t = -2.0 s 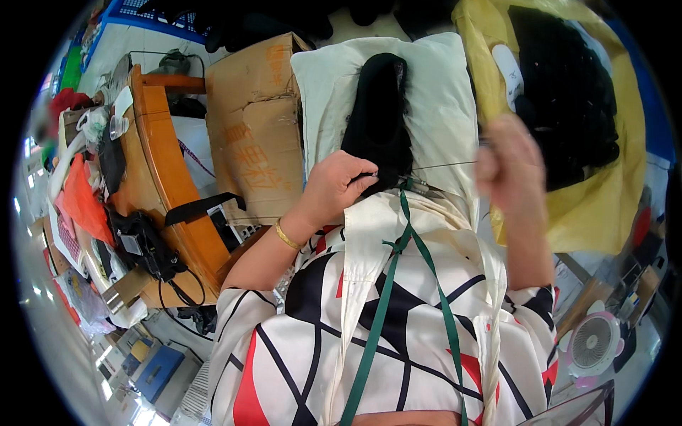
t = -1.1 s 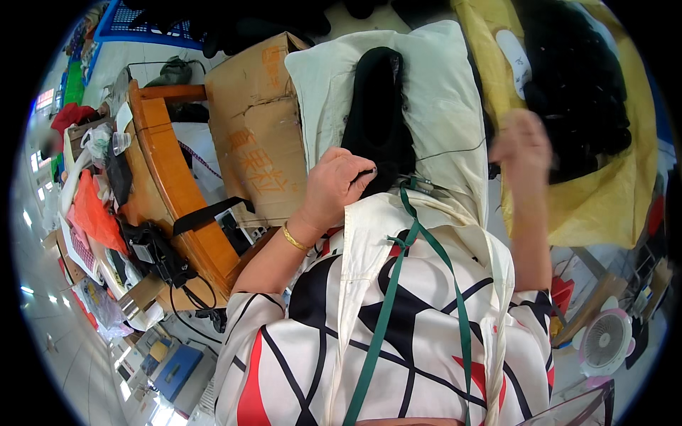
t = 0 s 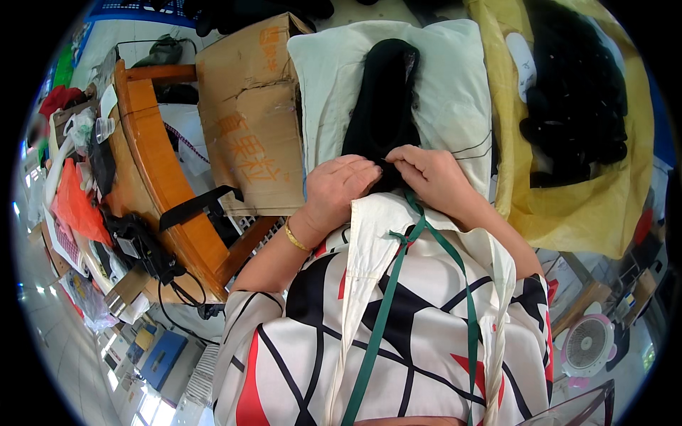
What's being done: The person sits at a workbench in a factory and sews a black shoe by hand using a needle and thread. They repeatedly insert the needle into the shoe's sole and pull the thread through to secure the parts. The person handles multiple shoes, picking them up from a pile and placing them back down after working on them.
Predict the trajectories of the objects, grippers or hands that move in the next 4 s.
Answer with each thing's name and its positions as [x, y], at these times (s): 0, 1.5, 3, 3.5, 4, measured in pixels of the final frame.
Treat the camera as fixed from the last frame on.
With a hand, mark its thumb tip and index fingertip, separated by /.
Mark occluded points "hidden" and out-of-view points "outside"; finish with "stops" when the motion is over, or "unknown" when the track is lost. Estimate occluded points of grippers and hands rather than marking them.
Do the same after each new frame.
sewing needle with black thread: [385, 160] hidden [380, 165] [378, 161] [364, 152]
left hand: [375, 178]/[377, 172] [378, 167]/[375, 161] [370, 168]/[366, 161] [366, 170]/[367, 161] [363, 178]/[373, 163]

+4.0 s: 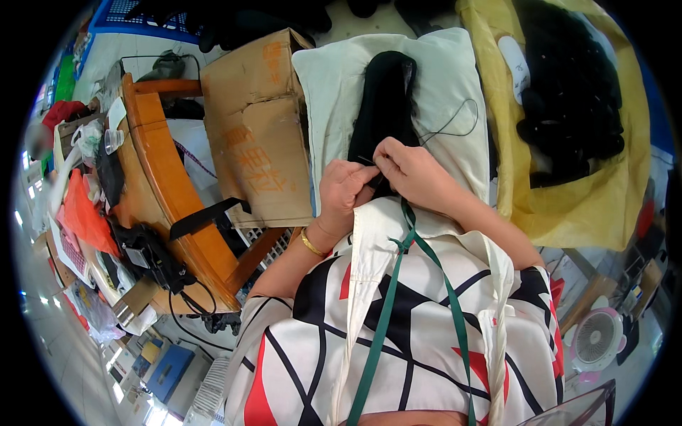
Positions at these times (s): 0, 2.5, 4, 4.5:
black cloth shoe: [385, 117] [376, 103] [349, 122] [349, 124]
sewing needle with black thread: [368, 160] hidden [347, 80] [347, 84]
left hand: [368, 185]/[377, 170] [352, 160]/[326, 154] [343, 121]/[328, 119] [341, 122]/[327, 112]

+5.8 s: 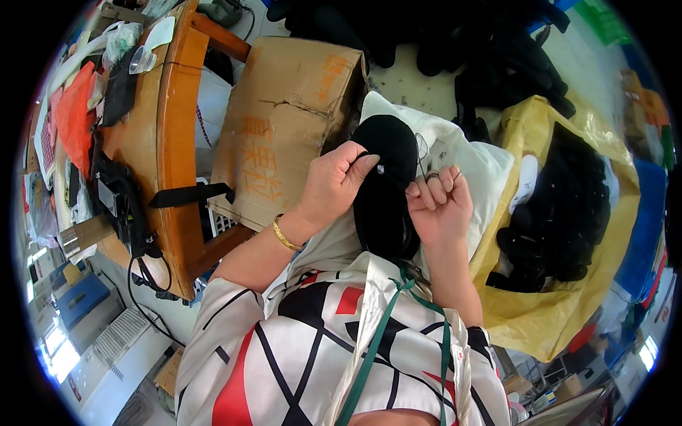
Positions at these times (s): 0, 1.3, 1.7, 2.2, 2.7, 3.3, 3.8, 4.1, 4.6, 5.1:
black cloth shoe: [385, 186] [390, 195] [389, 194] [372, 190] [374, 193] [372, 189] [373, 191] [373, 190] [384, 205] [385, 189]
sewing needle with black thread: [422, 174] [513, 245] [432, 182] [382, 172] [378, 173] [376, 166] [376, 166] [381, 164] [380, 151] [564, 224]
left hand: [376, 158]/[365, 162] [387, 170]/[374, 158] [402, 161]/[369, 149] [368, 155]/[352, 156] [369, 157]/[366, 158] [368, 153]/[363, 160] [370, 152]/[364, 159] [370, 152]/[366, 158] [372, 156]/[368, 162] [377, 155]/[366, 160]
right hand: [456, 164]/[451, 189] [505, 258]/[505, 252] [431, 192]/[428, 188] [386, 188]/[387, 187] [387, 187]/[386, 185] [385, 183]/[387, 177] [386, 181]/[388, 175] [386, 175]/[392, 169] [391, 146]/[393, 149] [579, 227]/[576, 231]

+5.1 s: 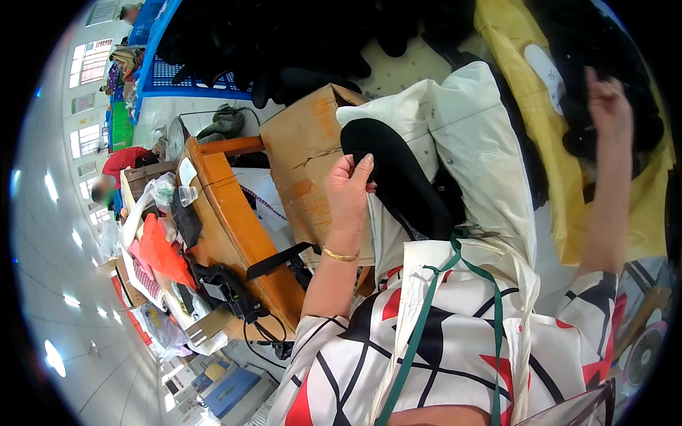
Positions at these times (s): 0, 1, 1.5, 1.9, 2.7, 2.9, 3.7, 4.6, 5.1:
black cloth shoe: [396, 176] [402, 187] [400, 182] [414, 235] [431, 231] [432, 232] [426, 238] [435, 226] [438, 224]
sewing needle with black thread: [593, 85] [374, 127] [382, 147] [441, 225] [523, 193] [541, 176] [437, 201] [625, 144] hidden
left hand: [369, 155]/[367, 165] [383, 172]/[367, 151] [381, 148]/[376, 140] [424, 195]/[439, 182] [446, 204]/[440, 207] [442, 203]/[438, 206] [440, 200]/[440, 202] [443, 201]/[437, 193] [446, 199]/[435, 194]
right hand: [607, 76]/[607, 82] [372, 112]/[371, 133] [377, 169]/[381, 181] [437, 228]/[442, 241] [529, 199]/[531, 191] [545, 183]/[543, 165] [446, 201]/[444, 199] [625, 145]/[623, 150] unknown

